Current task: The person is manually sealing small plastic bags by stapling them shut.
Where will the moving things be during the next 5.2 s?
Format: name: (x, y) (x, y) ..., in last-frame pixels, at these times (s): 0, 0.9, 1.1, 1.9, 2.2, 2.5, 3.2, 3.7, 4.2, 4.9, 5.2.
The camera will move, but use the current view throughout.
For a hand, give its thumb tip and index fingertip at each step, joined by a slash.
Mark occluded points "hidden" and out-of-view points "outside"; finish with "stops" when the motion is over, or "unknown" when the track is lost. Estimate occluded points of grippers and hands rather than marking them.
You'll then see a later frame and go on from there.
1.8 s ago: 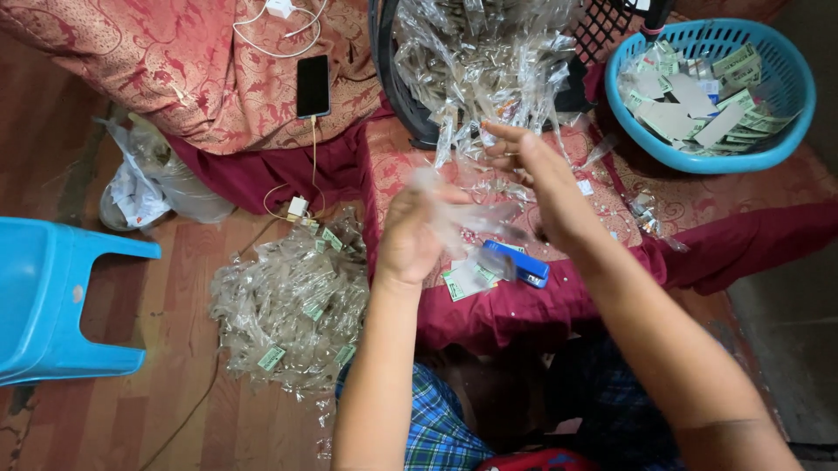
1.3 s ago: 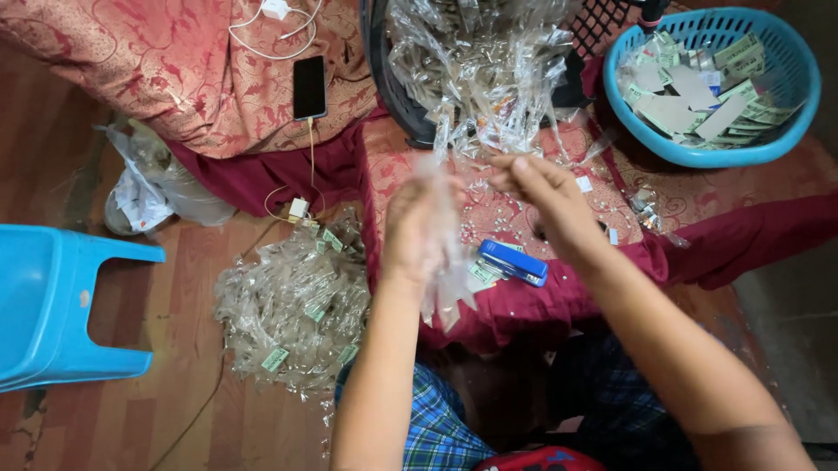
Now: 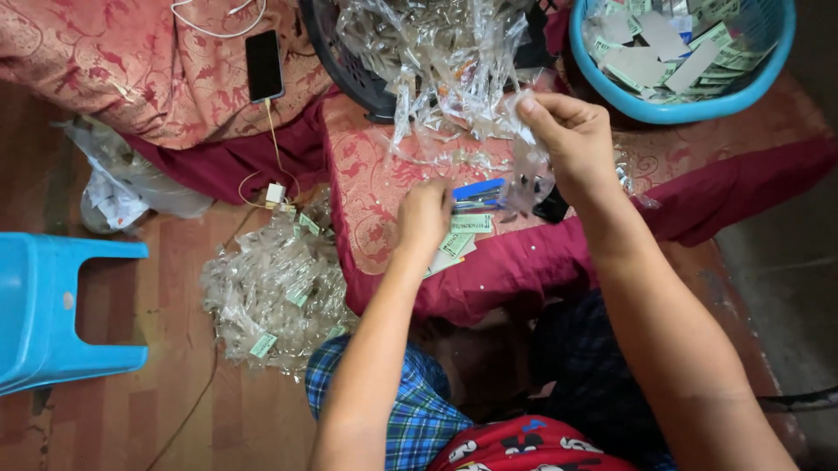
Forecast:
bunch of small clear plastic bags: (528, 160) (498, 172) (485, 174) (372, 169) (377, 170) (377, 165) (347, 171) (369, 179) (399, 194) (437, 186) (448, 180)
green printed label card with grey back: hidden (452, 175) (446, 180) (419, 205) (419, 205) (419, 205) (419, 205) (440, 197) (409, 154) (415, 142) (421, 141)
green printed label card: (471, 224) (471, 224) (471, 224) (469, 271) (455, 235) (462, 237) stops
left hand: (446, 197)/(447, 200) (448, 178)/(445, 176) (457, 169)/(432, 146) (347, 142)/(358, 140) (361, 147)/(366, 144) (363, 150)/(375, 154) (328, 150)/(335, 148) (346, 146)/(352, 143) (398, 167)/(402, 169) (424, 152)/(429, 154) (426, 150)/(427, 151)
right hand: (520, 103)/(515, 100) (490, 124)/(488, 123) (473, 136)/(470, 133) (477, 285)/(450, 250) (446, 238)/(449, 213) outside (344, 462)/(307, 415) (438, 224)/(439, 202) (420, 157)/(391, 118) (447, 135)/(441, 128) (447, 134)/(446, 126)

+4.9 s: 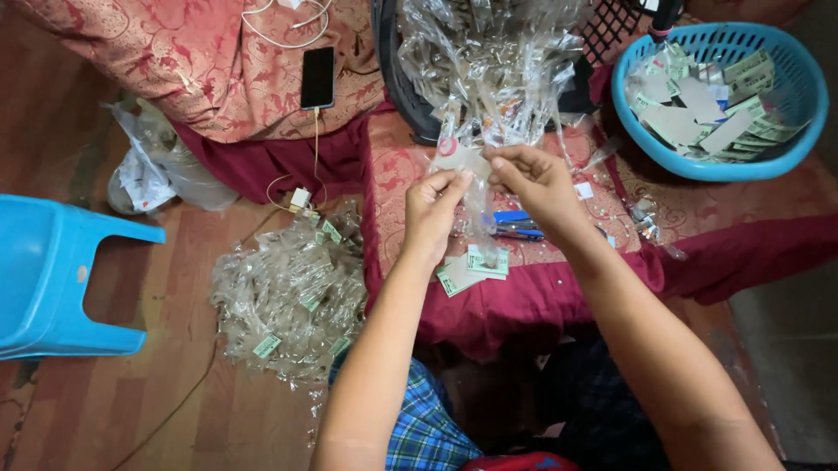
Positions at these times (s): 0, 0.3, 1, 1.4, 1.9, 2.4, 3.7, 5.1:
blue stapler: (517, 225) (517, 225) (517, 225) (517, 225) (517, 225) (517, 225) (517, 225) (500, 223)
bunch of small clear plastic bags: (477, 205) (488, 201) (474, 209) (481, 207) (487, 209) (496, 206) (487, 218) (463, 209)
left hand: (471, 172)/(474, 175) (470, 171)/(471, 172) (471, 183)/(474, 196) (481, 179)/(491, 183) (469, 184)/(480, 197) (436, 161)/(427, 140) (473, 178)/(453, 139) (458, 178)/(451, 195)
right hand: (493, 160)/(487, 153) (494, 159)/(493, 151) (506, 152)/(502, 143) (486, 169)/(480, 168) (484, 168)/(481, 168) (484, 168)/(484, 167) (476, 177)/(482, 169) (502, 228)/(493, 183)

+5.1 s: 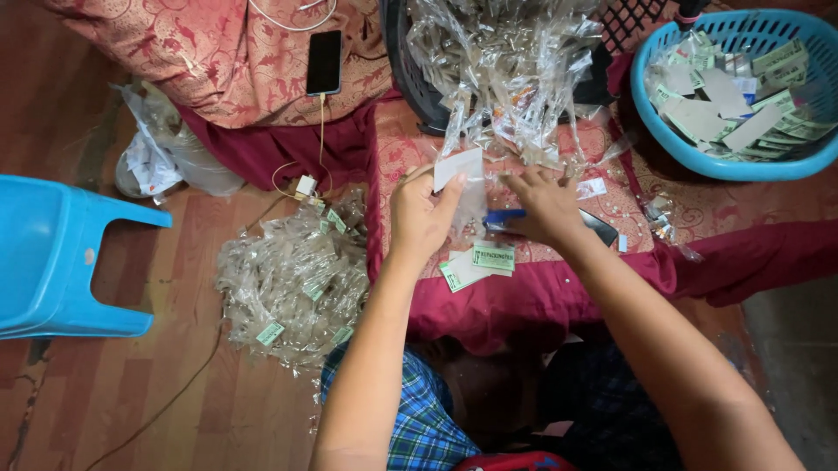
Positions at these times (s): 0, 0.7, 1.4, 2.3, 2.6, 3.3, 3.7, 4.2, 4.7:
blue stapler: (508, 220) (580, 124) (556, 164) (493, 240) (517, 233) stops
bunch of small clear plastic bags: (469, 207) (501, 213) (515, 220) (428, 182) hidden hidden hidden hidden hidden
green printed label card with grey back: (458, 169) (495, 188) (512, 201) (394, 144) hidden hidden hidden hidden hidden
bunch of small clear plastic bags: hidden hidden hidden hidden (476, 202) (439, 172) (454, 175) (460, 149) (441, 171)
left hand: (465, 174)/(457, 191) (498, 195)/(481, 213) (512, 209)/(501, 217) (393, 161)/(393, 154) (468, 184)/(461, 184) (437, 150)/(439, 139) (449, 167)/(457, 147) (448, 151)/(451, 143) (441, 151)/(409, 115)
right hand: (510, 225)/(502, 178) (555, 117)/(571, 107) (573, 121)/(545, 159) (478, 255)/(482, 229) (564, 163)/(570, 157) (495, 199)/(474, 197) (565, 174)/(580, 162) (465, 202)/(462, 167) (439, 246)/(442, 224)

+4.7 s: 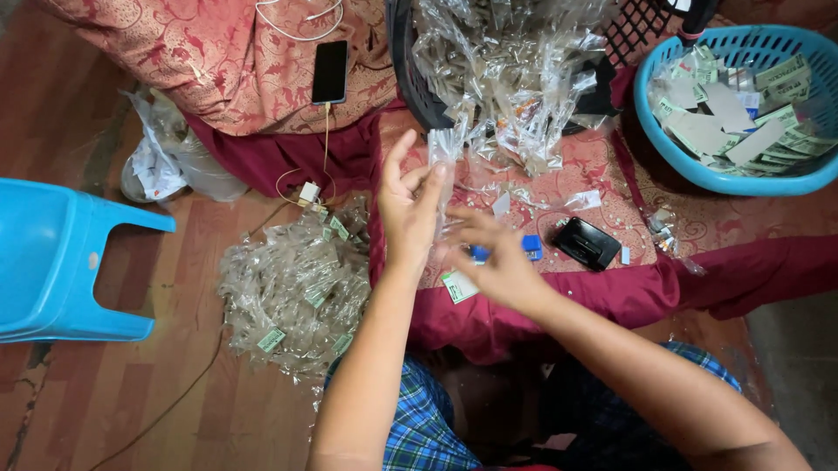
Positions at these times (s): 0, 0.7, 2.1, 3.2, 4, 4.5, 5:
bunch of small clear plastic bags: (443, 183) (492, 191) (522, 200) (523, 191) (497, 202) (473, 197) (389, 170)
left hand: (443, 165)/(412, 129) (500, 196)/(491, 164) (524, 219)/(529, 213) (520, 204)/(524, 209) (495, 190)/(504, 188) (471, 169)/(478, 175) (352, 149)/(358, 141)
right hand: (440, 257)/(443, 235) (505, 172)/(498, 172) (520, 182)/(536, 125) (524, 150)/(526, 145) (489, 174)/(489, 169) (462, 206)/(464, 162) (479, 183)/(481, 167)

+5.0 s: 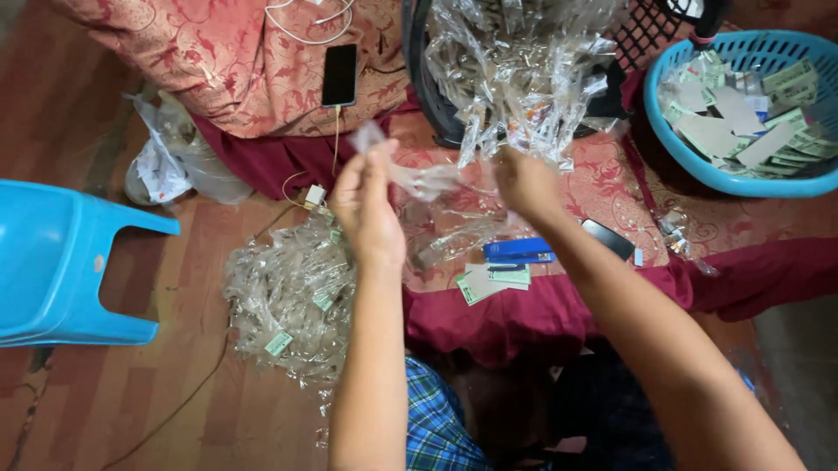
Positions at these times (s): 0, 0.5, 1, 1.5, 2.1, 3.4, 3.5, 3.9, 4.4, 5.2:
bunch of small clear plastic bags: (412, 173) (457, 170) (480, 187) (465, 192) (467, 194) (454, 195) (462, 206) (468, 207) (471, 204) (654, 192)
left hand: (376, 152)/(382, 144) (455, 177)/(462, 171) (498, 194)/(503, 194) (453, 172)/(461, 167) (458, 167)/(465, 166) (435, 158)/(442, 160) (448, 161)/(455, 162) (464, 168)/(473, 170) (459, 166)/(474, 166) (532, 239)/(538, 229)
right hand: (492, 186)/(494, 170) (478, 127)/(483, 96) (493, 119)/(493, 104) (458, 162)/(475, 131) (460, 148)/(465, 148) (455, 155)/(465, 155) (452, 165)/(465, 154) (463, 153)/(466, 151) (482, 157)/(479, 153) (725, 97)/(716, 103)

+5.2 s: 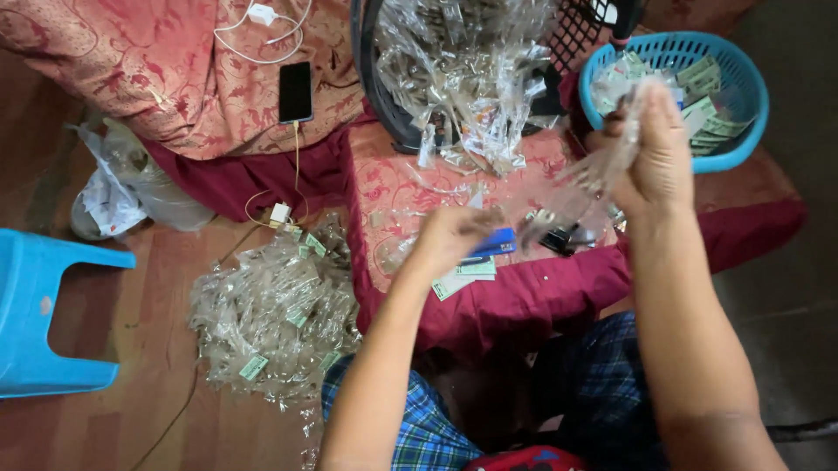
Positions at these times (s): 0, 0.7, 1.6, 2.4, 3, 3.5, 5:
blue stapler: (491, 243) (491, 243) (491, 243) (491, 243) (511, 172) (533, 159) (507, 248)
bunch of small clear plastic bags: (592, 177) (548, 204) (491, 220) (478, 221) (447, 215) (506, 230) hidden
grey-backed label card: (475, 200) (452, 187) (478, 169) (471, 174) (440, 173) (502, 212) hidden
left hand: (493, 233)/(497, 223) (443, 190)/(445, 181) (484, 181)/(468, 162) (471, 188)/(466, 212) (435, 192)/(431, 208) (503, 217)/(495, 231) (484, 221)/(471, 203)
right hand: (638, 89)/(632, 95) (541, 144)/(540, 137) (481, 182)/(523, 129) (495, 173)/(487, 174) (507, 198)/(514, 174) (521, 144)/(517, 148) (499, 192)/(499, 173)

